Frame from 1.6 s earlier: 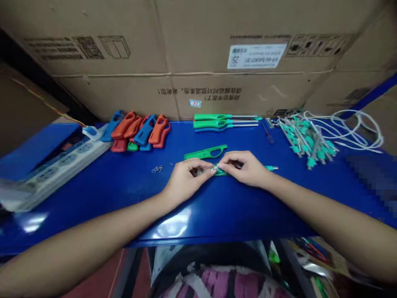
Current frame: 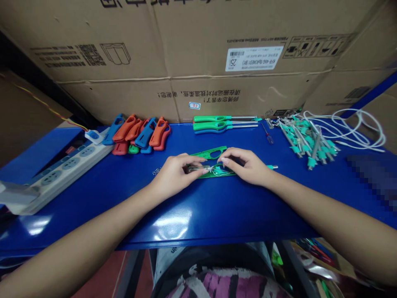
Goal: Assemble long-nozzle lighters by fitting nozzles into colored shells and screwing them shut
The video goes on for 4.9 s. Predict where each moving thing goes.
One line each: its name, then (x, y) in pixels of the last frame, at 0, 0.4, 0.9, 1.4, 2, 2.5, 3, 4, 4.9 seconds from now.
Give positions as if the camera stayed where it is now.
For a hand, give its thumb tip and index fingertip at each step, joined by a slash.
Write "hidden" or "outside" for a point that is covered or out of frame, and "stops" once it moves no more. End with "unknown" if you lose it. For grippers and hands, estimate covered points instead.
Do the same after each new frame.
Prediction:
green lighter body with long nozzle: (217, 171) (217, 171) (216, 171) (213, 173) (207, 172) (208, 171) (208, 170) (208, 171) (217, 167)
left hand: (209, 171)/(208, 163) (206, 177)/(206, 174) (206, 175)/(208, 172) (205, 175)/(207, 175) (204, 176)/(203, 175) (204, 173)/(204, 172) (206, 175)/(204, 172) (203, 173)/(201, 174) (200, 174)/(201, 171)
right hand: (222, 160)/(219, 163) (222, 158)/(219, 161) (221, 159)/(218, 162) (221, 177)/(209, 173) (221, 186)/(207, 178) (221, 184)/(207, 176) (221, 182)/(207, 174) (221, 181)/(203, 173) (227, 164)/(221, 157)

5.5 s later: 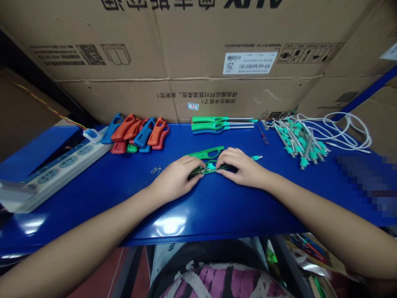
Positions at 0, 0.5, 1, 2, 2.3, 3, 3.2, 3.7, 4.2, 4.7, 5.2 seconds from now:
green lighter body with long nozzle: (212, 168) (214, 174) (218, 175) (218, 177) (219, 176) (216, 179) (218, 179) stops
left hand: (202, 175)/(206, 171) (207, 180)/(209, 174) (211, 182)/(212, 174) (212, 185)/(216, 182) (211, 185)/(215, 181) (212, 184)/(210, 176) (211, 185)/(211, 179) (211, 182)/(214, 178) (211, 182)/(218, 181) (207, 185)/(216, 182) (208, 187)/(219, 182)
right hand: (218, 172)/(218, 171) (215, 170)/(215, 170) (218, 175)/(215, 172) (220, 177)/(218, 175) (218, 177)/(218, 175) (213, 176)/(217, 175) (215, 174)/(217, 175) (217, 177)/(216, 176) (220, 176)/(218, 176) (227, 179)/(228, 179) (227, 178)/(228, 180)

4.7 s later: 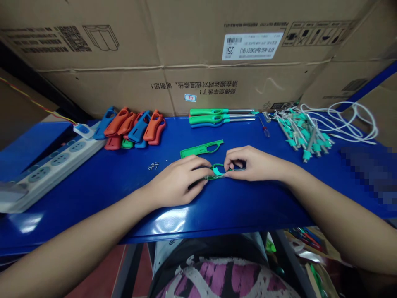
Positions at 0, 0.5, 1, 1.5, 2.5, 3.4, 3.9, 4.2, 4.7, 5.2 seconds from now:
green lighter body with long nozzle: (218, 172) (217, 172) (217, 171) (216, 169) (212, 166) (210, 166) stops
green shell cover half: (202, 149) (202, 149) (202, 149) (202, 149) (202, 149) (202, 148) (200, 145) (208, 150) (205, 157) (202, 164)
left hand: (206, 181)/(216, 177) (208, 182)/(219, 177) (209, 182)/(217, 175) (204, 176)/(214, 174) (202, 172)/(211, 170) (193, 156)/(192, 149) (188, 152)/(192, 151) (196, 150)/(195, 150) (199, 169)/(199, 156) (195, 174)/(195, 163)
right hand: (227, 174)/(228, 174) (226, 173)/(228, 175) (229, 173)/(229, 175) (233, 170)/(228, 173) (224, 164)/(233, 163) (234, 147)/(228, 135) (234, 149)/(225, 138) (223, 157)/(217, 139) (219, 163)/(218, 153) (218, 170)/(227, 162)

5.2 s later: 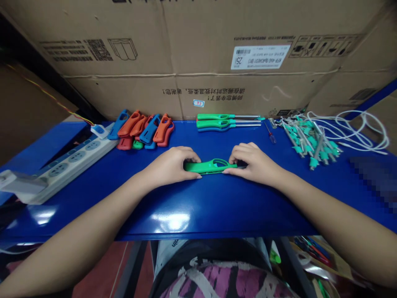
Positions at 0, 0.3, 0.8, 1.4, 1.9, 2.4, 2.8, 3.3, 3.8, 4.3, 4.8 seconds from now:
green lighter body with long nozzle: (216, 171) (216, 170) (217, 169) (216, 168) (216, 167) (220, 166) (221, 164) (220, 168) (222, 165) stops
green shell cover half: (208, 166) (208, 167) (209, 168) (207, 166) (208, 167) (213, 163) (214, 164) (214, 167) (212, 165) (213, 165) (216, 165)
left hand: (201, 176)/(201, 165) (199, 177)/(202, 166) (201, 175)/(204, 167) (199, 173)/(202, 166) (196, 173)/(199, 167) (207, 169)/(203, 166) (210, 172)/(209, 164) (213, 175)/(210, 169) (212, 173)/(215, 160) (215, 172)/(216, 168) (213, 172)/(218, 164)
right hand: (224, 173)/(232, 166) (226, 173)/(232, 168) (227, 171)/(235, 170) (226, 170)/(232, 168) (228, 171)/(232, 168) (230, 168)/(236, 166) (234, 165)/(235, 164) (226, 168)/(228, 166) (229, 165)/(227, 157) (230, 166)/(231, 165) (227, 167)/(228, 162)

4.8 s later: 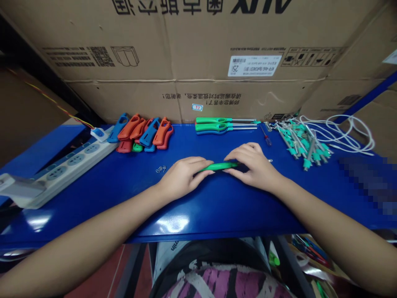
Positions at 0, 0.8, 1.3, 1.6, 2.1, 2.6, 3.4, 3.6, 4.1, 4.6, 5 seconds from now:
green lighter body with long nozzle: (223, 166) (222, 165) (218, 160) (221, 166) (221, 168) (221, 172) (224, 171) (231, 170) (234, 169) (235, 170) (236, 172)
green shell cover half: (215, 166) (214, 165) (209, 161) (212, 167) (212, 167) (211, 171) (216, 172) (221, 172) (223, 171) (224, 174) (226, 175)
red-handled screwdriver: (266, 137) (266, 137) (266, 137) (266, 137) (266, 137) (266, 137) (266, 137) (266, 137) (266, 137) (269, 134) (250, 123)
left hand: (212, 173)/(217, 166) (211, 172)/(213, 165) (205, 167)/(208, 161) (210, 173)/(214, 167) (210, 174)/(212, 172) (212, 177)/(212, 176) (212, 179)/(219, 169) (213, 182)/(220, 165) (212, 182)/(218, 169) (213, 186)/(219, 172) (215, 188)/(220, 173)
right hand: (226, 169)/(227, 164) (229, 166)/(227, 160) (242, 155)/(240, 155) (230, 166)/(225, 162) (230, 169)/(227, 166) (230, 171)/(228, 170) (230, 172)/(230, 171) (240, 166)/(241, 164) (266, 142)/(270, 137) (272, 135)/(277, 133) (259, 129)/(263, 129)

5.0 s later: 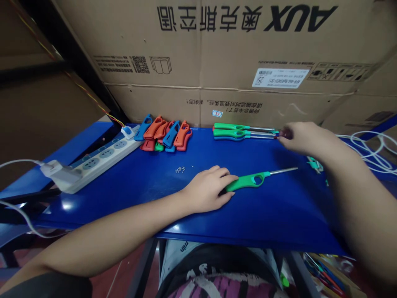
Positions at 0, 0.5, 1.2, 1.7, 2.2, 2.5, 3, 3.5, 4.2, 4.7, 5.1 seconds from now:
green lighter body with long nozzle: (256, 180) (243, 184) (255, 178) (255, 178) (255, 178) (255, 178) (256, 178) (255, 177) (250, 173) stops
green shell cover half: (244, 181) (234, 185) (243, 176) (244, 176) (244, 176) (244, 176) (244, 176) (244, 176) (239, 173) stops
red-handled screwdriver: (280, 133) (204, 148) (245, 130) (250, 131) (250, 134) (243, 142) (237, 148) (240, 147) (236, 148) stops
tiny metal screw: (192, 166) (192, 166) (219, 156) (220, 157) (221, 160) (223, 169) (223, 172) hidden hidden hidden hidden
left hand: (233, 193)/(238, 179) (232, 193)/(240, 183) (230, 174)/(228, 162) (224, 160)/(224, 159) (224, 163)/(224, 163) (225, 170)/(225, 170) (226, 172)/(225, 174) (229, 184)/(233, 170) (223, 180)/(227, 171) (223, 180)/(223, 173) (223, 180)/(223, 174)
right hand: (279, 139)/(282, 140) (202, 146)/(203, 148) (238, 118)/(242, 126) (239, 121)/(242, 128) (235, 126)/(239, 132) (229, 141)/(228, 142) (230, 147)/(214, 139) (228, 149)/(223, 142) (225, 151)/(220, 143) (228, 150)/(220, 144) (227, 148)/(216, 141)

